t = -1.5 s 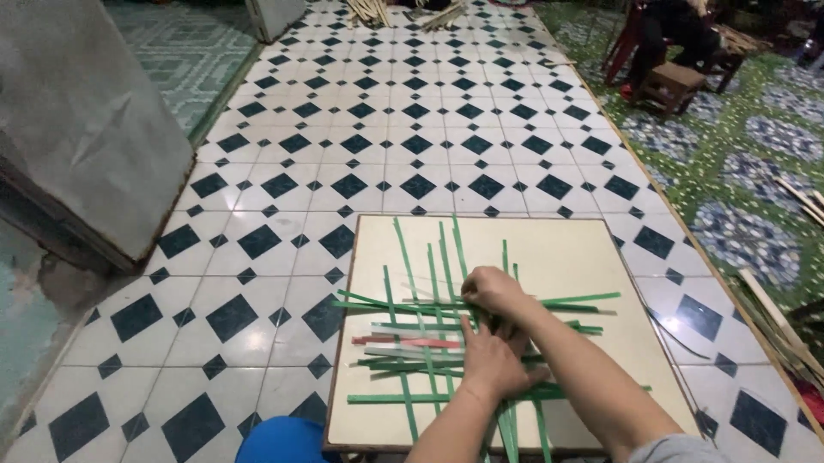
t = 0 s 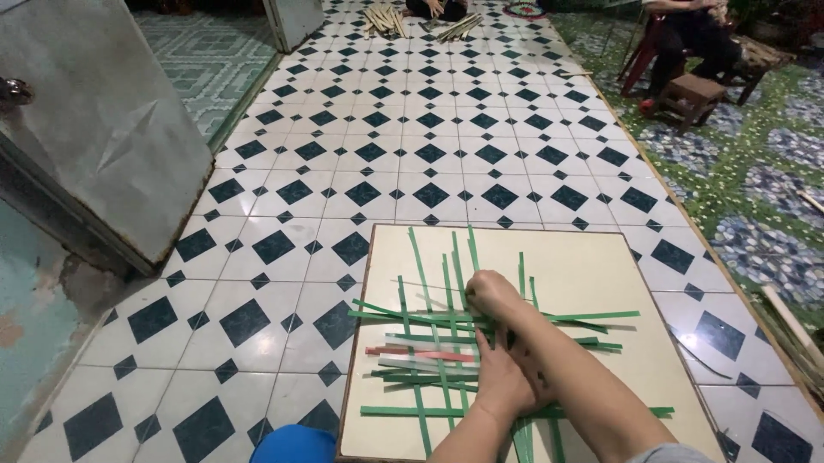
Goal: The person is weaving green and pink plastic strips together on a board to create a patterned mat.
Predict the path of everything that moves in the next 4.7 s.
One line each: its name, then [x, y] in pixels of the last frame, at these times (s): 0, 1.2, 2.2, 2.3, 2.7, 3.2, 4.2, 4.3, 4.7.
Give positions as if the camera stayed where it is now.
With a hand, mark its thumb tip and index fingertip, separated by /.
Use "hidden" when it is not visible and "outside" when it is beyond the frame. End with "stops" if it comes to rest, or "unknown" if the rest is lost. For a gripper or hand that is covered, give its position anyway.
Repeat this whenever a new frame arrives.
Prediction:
green plastic strip: [482, 301] [483, 292] [496, 298] [469, 298] [485, 281] [520, 272] [520, 269] [519, 271] [521, 295]
right hand: [474, 297]/[469, 302] [470, 289]/[463, 288] [460, 301]/[459, 297] [460, 300]/[457, 301] [454, 302]/[449, 300] [548, 254]/[519, 250] [542, 263]/[530, 267] [542, 265]/[529, 269] [539, 298]/[531, 290]

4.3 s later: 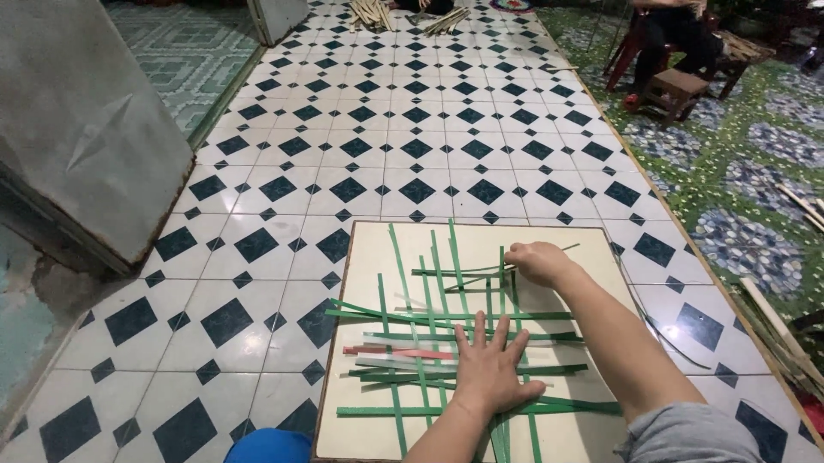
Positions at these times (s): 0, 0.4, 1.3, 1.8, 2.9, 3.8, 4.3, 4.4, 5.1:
green plastic strip: [500, 268] [501, 290] [514, 300] [500, 308] [515, 309] stops
green plastic strip: hidden hidden hidden hidden [507, 432] [495, 429] [501, 428] [499, 428] [528, 426]
left hand: [547, 384]/[525, 331] [549, 384]/[527, 330] [544, 385]/[522, 333] [551, 384]/[523, 333] [464, 436]/[447, 383] [486, 443]/[498, 391] [497, 448]/[508, 409] [496, 449]/[507, 407] [504, 447]/[512, 415]
right hand: [523, 261]/[511, 265] [519, 293]/[512, 286] [517, 300]/[508, 301] [522, 307]/[510, 303] [488, 440]/[495, 409] [497, 454]/[496, 420] [506, 448]/[498, 421] [504, 446]/[498, 429] [520, 442]/[526, 423]

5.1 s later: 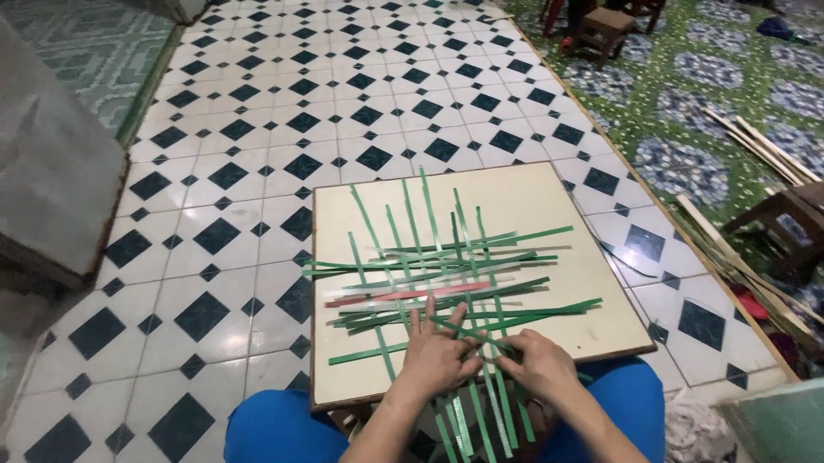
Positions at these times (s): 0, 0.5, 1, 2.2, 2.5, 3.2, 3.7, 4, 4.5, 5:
green plastic strip: [502, 345] [472, 329] hidden hidden hidden hidden hidden hidden hidden hidden
dark green plastic strip: hidden hidden hidden hidden hidden hidden hidden hidden [513, 292] [574, 231]
left hand: [482, 360]/[486, 335] [373, 320]/[370, 298] [381, 339]/[377, 275] [434, 385]/[412, 324] [429, 390]/[409, 325] [402, 334]/[390, 289] [443, 322]/[426, 296] [445, 327]/[427, 294] [462, 322]/[434, 277] [498, 337]/[487, 294]
right hand: [497, 359]/[501, 343] [466, 341]/[463, 308] [445, 352]/[434, 292] [442, 354]/[433, 295] [442, 356]/[433, 295] [446, 356]/[436, 296] [445, 352]/[435, 295] [445, 350]/[435, 294] [512, 293]/[498, 281] [575, 235]/[565, 226]

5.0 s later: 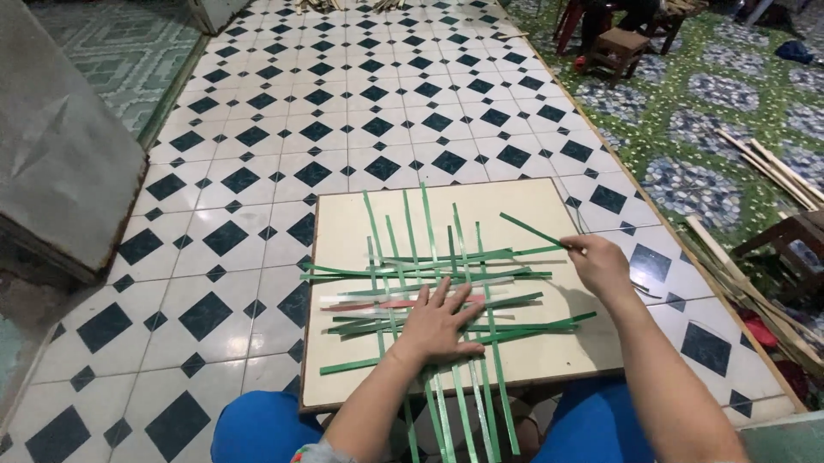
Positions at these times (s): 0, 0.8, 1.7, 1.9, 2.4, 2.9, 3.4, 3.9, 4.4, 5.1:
dark green plastic strip: [570, 248] [503, 226] [486, 218] [479, 223] [530, 223] [523, 251] [515, 248] [536, 246] [518, 245] [557, 241]
left hand: [488, 350]/[481, 306] [493, 345]/[484, 301] [492, 329]/[476, 285] [492, 329]/[475, 284] [495, 326]/[476, 289] [494, 328]/[476, 290] [495, 326]/[476, 288] [492, 326]/[478, 284] [494, 332]/[485, 286] [495, 330]/[487, 289]
right hand: [571, 251]/[561, 242] [499, 225]/[489, 221] [488, 216]/[479, 218] [476, 219]/[464, 211] [512, 220]/[517, 223] [504, 241]/[505, 243] [479, 241]/[474, 242] [491, 245]/[495, 236] [478, 237]/[480, 224] [510, 232]/[500, 226]

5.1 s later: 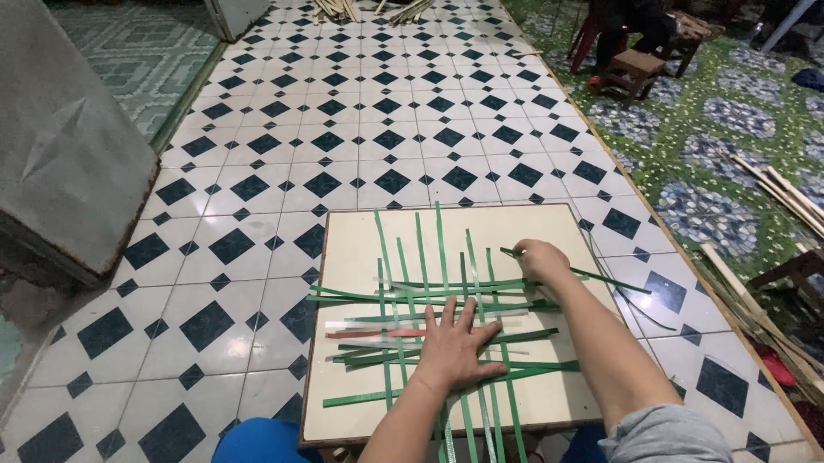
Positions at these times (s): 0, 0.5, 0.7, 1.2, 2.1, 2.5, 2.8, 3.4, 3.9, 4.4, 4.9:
dark green plastic strip: [574, 271] [541, 272] [535, 270] [531, 271] [527, 272] [530, 271] [525, 273] [517, 275] [516, 276] [515, 276] [498, 275]
right hand: [525, 260]/[515, 253] [503, 267]/[492, 256] [501, 270]/[490, 255] [477, 277]/[478, 277] [534, 278]/[527, 273] [541, 276]/[536, 273] [534, 279]/[531, 275] [490, 264]/[486, 262] [486, 262]/[483, 260] [458, 274]/[458, 270] [436, 280]/[438, 278]

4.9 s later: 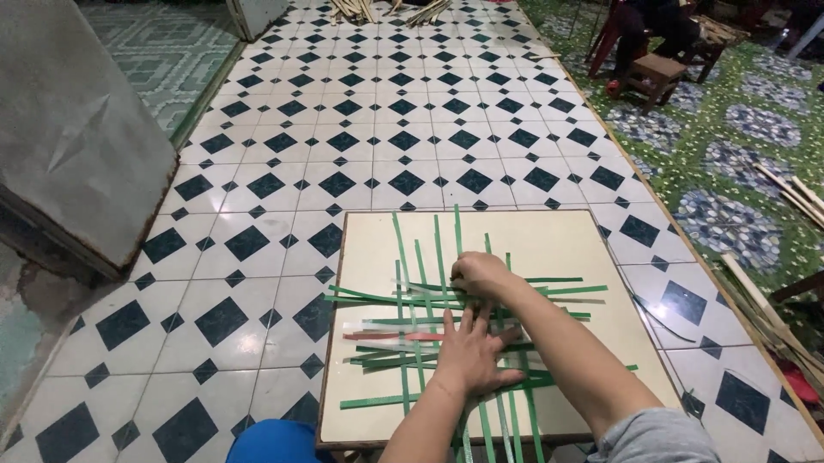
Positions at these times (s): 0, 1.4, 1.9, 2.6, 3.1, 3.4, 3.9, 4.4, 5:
dark green plastic strip: [516, 280] [511, 278] [496, 267] [497, 275] [491, 276] [484, 276] [491, 277] [483, 280] [480, 281]
left hand: [527, 373]/[521, 328] [525, 372]/[518, 331] [524, 371]/[518, 324] [529, 372]/[521, 326] [525, 373]/[515, 315] [527, 371]/[516, 320] [524, 374]/[509, 331] [525, 371]/[511, 318] [511, 360]/[499, 318]
right hand: [454, 283]/[455, 281] [462, 276]/[463, 279] [449, 280]/[447, 280] [517, 277]/[511, 276] [434, 271]/[424, 270] [427, 278]/[426, 280] [431, 276]/[426, 271] [424, 280]/[421, 282] [420, 276]/[414, 277]

